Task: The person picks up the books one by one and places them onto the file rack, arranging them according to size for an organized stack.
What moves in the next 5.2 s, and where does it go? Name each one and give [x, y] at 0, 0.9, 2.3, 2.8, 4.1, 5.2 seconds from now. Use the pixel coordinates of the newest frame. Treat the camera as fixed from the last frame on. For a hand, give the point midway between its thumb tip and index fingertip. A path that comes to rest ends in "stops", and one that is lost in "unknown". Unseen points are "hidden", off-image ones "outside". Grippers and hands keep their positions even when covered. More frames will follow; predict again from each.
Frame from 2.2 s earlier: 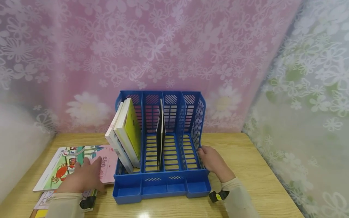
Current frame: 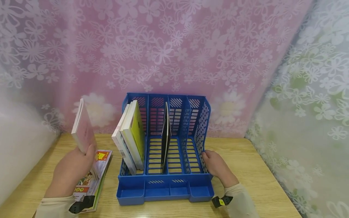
pink book with crab cover: [85, 133] [87, 132] [56, 118] [55, 120] [119, 128] [136, 129]
left hand: [97, 145] [99, 141] [75, 126] [65, 128] [129, 141] [142, 144]

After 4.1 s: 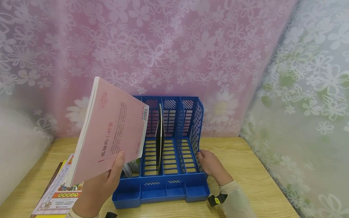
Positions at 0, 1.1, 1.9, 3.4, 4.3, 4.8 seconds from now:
pink book with crab cover: [112, 130] [130, 131] [136, 133] [154, 136] [161, 137] [155, 136]
left hand: [122, 143] [137, 146] [141, 150] [158, 148] [165, 148] [158, 146]

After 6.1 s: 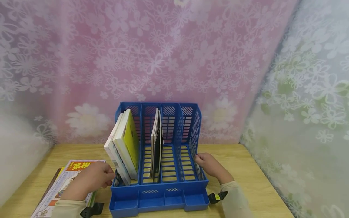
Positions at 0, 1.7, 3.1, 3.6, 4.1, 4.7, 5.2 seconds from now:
lavender book with red title banner: [65, 183] [67, 185] hidden [95, 148] [93, 148] [90, 146] [91, 159]
left hand: [118, 177] [99, 178] unknown

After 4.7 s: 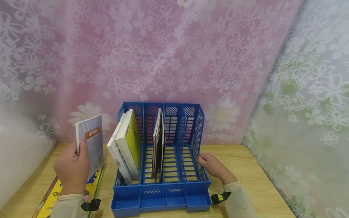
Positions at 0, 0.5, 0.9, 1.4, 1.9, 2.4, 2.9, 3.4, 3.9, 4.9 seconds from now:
lavender book with red title banner: [93, 145] [94, 158] [96, 161] [100, 160] [101, 162] [104, 159] [105, 156] [96, 146] [78, 124] hidden
left hand: [87, 142] [86, 147] [94, 153] [102, 148] [102, 146] [107, 147] [112, 150] [96, 142] [80, 131] unknown

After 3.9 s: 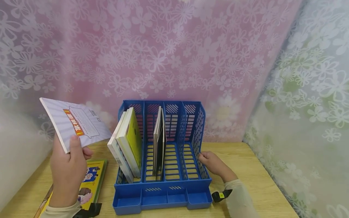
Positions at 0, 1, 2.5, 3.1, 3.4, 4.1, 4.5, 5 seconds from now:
lavender book with red title banner: [77, 123] hidden [169, 132] [174, 139] [174, 140] [179, 143] [183, 140] [182, 138]

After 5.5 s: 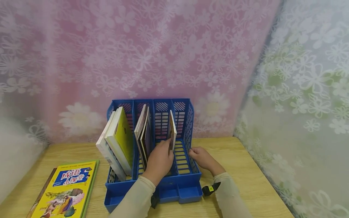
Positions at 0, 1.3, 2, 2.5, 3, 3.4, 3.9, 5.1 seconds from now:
yellow book with blue title panel: [67, 190] [67, 190] [67, 190] [67, 190] [67, 190] [58, 188] [76, 174] [76, 151]
left hand: [176, 144] [158, 137] [102, 152] [117, 165] [97, 176] [92, 177] [94, 178] [83, 141]

